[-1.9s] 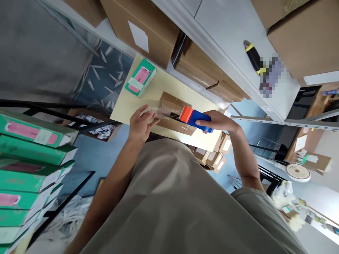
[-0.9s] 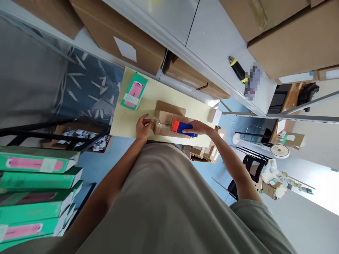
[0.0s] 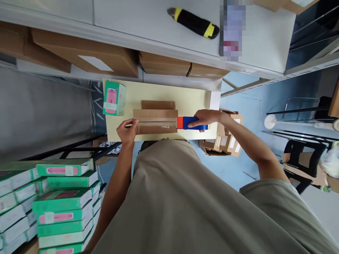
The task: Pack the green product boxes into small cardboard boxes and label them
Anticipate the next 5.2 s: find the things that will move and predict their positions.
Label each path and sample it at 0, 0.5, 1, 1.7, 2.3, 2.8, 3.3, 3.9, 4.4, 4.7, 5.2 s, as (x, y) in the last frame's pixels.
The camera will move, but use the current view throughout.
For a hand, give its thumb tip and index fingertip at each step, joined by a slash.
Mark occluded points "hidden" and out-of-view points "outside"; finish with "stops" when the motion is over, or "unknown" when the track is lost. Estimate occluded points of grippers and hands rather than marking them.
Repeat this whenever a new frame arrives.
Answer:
small brown cardboard box: (155, 119) (155, 119) (155, 119) (156, 119) (156, 118) (156, 113) (153, 107) (157, 116) (157, 117) (156, 117) (159, 116)
blue and orange tape dispenser: (191, 123) (194, 121) (194, 116) (197, 119) stops
left hand: (137, 120)/(134, 121) (134, 120)/(131, 119) (134, 119)/(130, 119) (145, 119)/(140, 120) (134, 124)/(134, 119) (133, 124)/(135, 122) (112, 106)/(125, 108) (148, 120)/(134, 106) (121, 119)/(122, 118) (118, 118)/(120, 117) (118, 109)/(113, 104)
right hand: (186, 129)/(198, 130) (189, 126)/(197, 126) (187, 121)/(189, 119) (167, 121)/(174, 117) (171, 121)/(173, 120) (171, 122)/(174, 123) (186, 113)/(178, 112) (167, 118)/(178, 107) (187, 120)/(186, 121) (187, 121)/(186, 123) (180, 122)/(183, 122)

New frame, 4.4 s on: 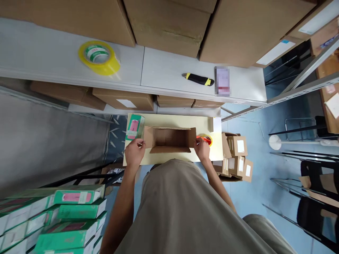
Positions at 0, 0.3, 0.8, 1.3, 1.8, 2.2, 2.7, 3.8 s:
small brown cardboard box: (170, 140) (169, 140) (172, 139) (168, 143) (128, 186) outside outside outside
left hand: (143, 142)/(143, 142) (141, 142)/(141, 141) (142, 134)/(138, 131) (141, 149)/(141, 149) (93, 238)/(96, 234) outside outside unknown
right hand: (196, 141)/(196, 142) (196, 141)/(195, 143) (190, 143)/(193, 142) (189, 146)/(190, 149) (147, 168)/(153, 165) outside outside outside

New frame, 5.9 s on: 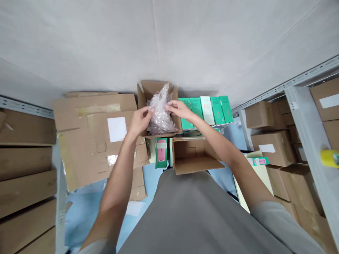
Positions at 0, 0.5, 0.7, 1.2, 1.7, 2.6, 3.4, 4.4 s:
clear plastic cushioning sheet: (160, 106) (171, 104) (175, 105) (186, 117) (224, 138) (202, 151) (191, 150) (201, 156)
clear plastic cushioning sheet: hidden hidden hidden hidden hidden hidden (165, 106) (169, 95)
left hand: (155, 108)/(156, 110) (138, 110)/(140, 111) (141, 109)/(139, 105) (164, 114)/(162, 110) (198, 134)/(188, 110) (188, 151)/(191, 144) (165, 119)/(160, 109) (172, 107)/(157, 103)
right hand: (162, 107)/(166, 108) (182, 99)/(184, 101) (184, 99)/(187, 103) (187, 108)/(184, 114) (248, 116)/(230, 125) (212, 147)/(205, 147) (202, 153)/(201, 150) (194, 124)/(192, 106)

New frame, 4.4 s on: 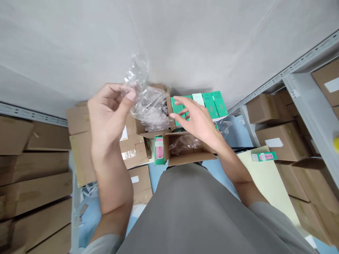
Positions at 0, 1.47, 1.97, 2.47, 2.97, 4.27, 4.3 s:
small brown cardboard box: (188, 148) (188, 148) (188, 145) (216, 151) (276, 188) (276, 194) (276, 194)
clear plastic cushioning sheet: (138, 86) (196, 145) (206, 144) (266, 146) outside outside outside
left hand: (140, 95)/(131, 95) (184, 149)/(183, 147) (167, 150)/(157, 144) (196, 144)/(190, 145) (262, 169)/(259, 168) (268, 176)/(266, 177) (268, 177)/(266, 177)
right hand: (173, 115)/(171, 98) (190, 144)/(189, 146) (214, 141)/(216, 142) (248, 160)/(244, 163) (297, 214)/(290, 214) (293, 218)/(288, 219) (293, 219)/(288, 220)

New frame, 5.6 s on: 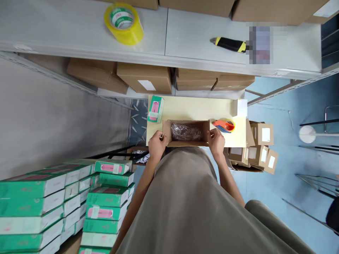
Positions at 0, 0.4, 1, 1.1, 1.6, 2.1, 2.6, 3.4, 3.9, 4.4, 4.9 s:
small brown cardboard box: (186, 133) (187, 135) (187, 135) (188, 135) (187, 134) (188, 134) (187, 134) (72, 241) outside outside outside
green product box with pink picture: (156, 109) (156, 107) (149, 106) (156, 104) (188, 134) (187, 131) (185, 130) (59, 244) outside outside outside
clear plastic cushioning sheet: (187, 132) (188, 137) (188, 137) (188, 137) (188, 137) (188, 137) (183, 140) outside outside outside outside
left hand: (165, 136)/(164, 138) (159, 119)/(149, 114) (154, 124)/(147, 116) (158, 132)/(150, 118) (174, 141)/(180, 129) (176, 135)/(177, 128) (165, 134)/(166, 138) outside outside outside outside
right hand: (209, 132)/(209, 135) (210, 131)/(212, 133) (207, 134)/(206, 134) (205, 134)/(207, 130) (201, 139)/(197, 126) (205, 133)/(204, 130) (209, 127)/(210, 132) (73, 204)/(97, 194) outside/(57, 243) outside/(56, 244) outside

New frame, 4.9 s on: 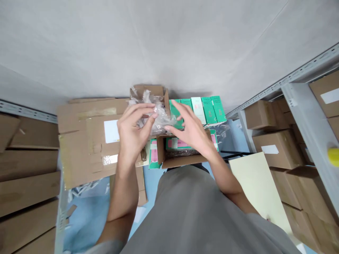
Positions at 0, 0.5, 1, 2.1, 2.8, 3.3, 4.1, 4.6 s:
clear plastic cushioning sheet: (156, 115) (167, 101) (166, 120) (131, 148) (176, 143) (180, 143) (182, 146) (185, 146)
left hand: (157, 114)/(158, 113) (166, 125)/(161, 109) (162, 112)/(153, 103) (118, 146)/(124, 142) (171, 148)/(167, 146) (180, 153)/(185, 145) (170, 151)/(177, 147) (159, 155)/(154, 159)
right hand: (168, 125)/(167, 107) (175, 112)/(170, 115) (190, 145)/(185, 146) (198, 148)/(193, 150) (196, 156)/(186, 145) (194, 148)/(188, 146) (191, 151)/(187, 140) (212, 144)/(211, 147)

